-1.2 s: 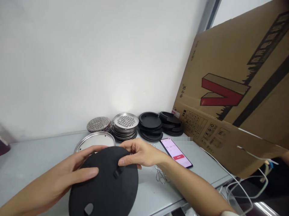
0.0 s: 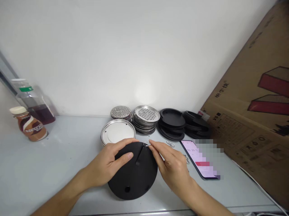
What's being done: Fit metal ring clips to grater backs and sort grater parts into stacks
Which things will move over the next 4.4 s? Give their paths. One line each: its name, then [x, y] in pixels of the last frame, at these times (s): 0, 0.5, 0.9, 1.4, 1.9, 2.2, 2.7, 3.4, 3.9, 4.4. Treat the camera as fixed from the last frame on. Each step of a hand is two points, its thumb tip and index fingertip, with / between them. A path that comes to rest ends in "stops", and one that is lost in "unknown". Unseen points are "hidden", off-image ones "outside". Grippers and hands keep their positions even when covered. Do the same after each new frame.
black round grater back: [133, 170] [136, 168] [143, 176] [135, 179] [136, 179] [134, 180] [137, 179] [143, 172] [142, 171] [144, 172]
small metal ring clip: [146, 145] [147, 143] [152, 145] [152, 148] [149, 148] [150, 150] [149, 149] [150, 146] [148, 143] [147, 144]
right hand: [154, 151]/[148, 143] [153, 149]/[148, 145] [157, 143]/[151, 138] [160, 145]/[152, 144] [158, 153]/[149, 144] [158, 153]/[154, 146] [156, 149]/[154, 147] [154, 143]/[151, 147] [153, 142]/[148, 145] [154, 144]/[146, 140]

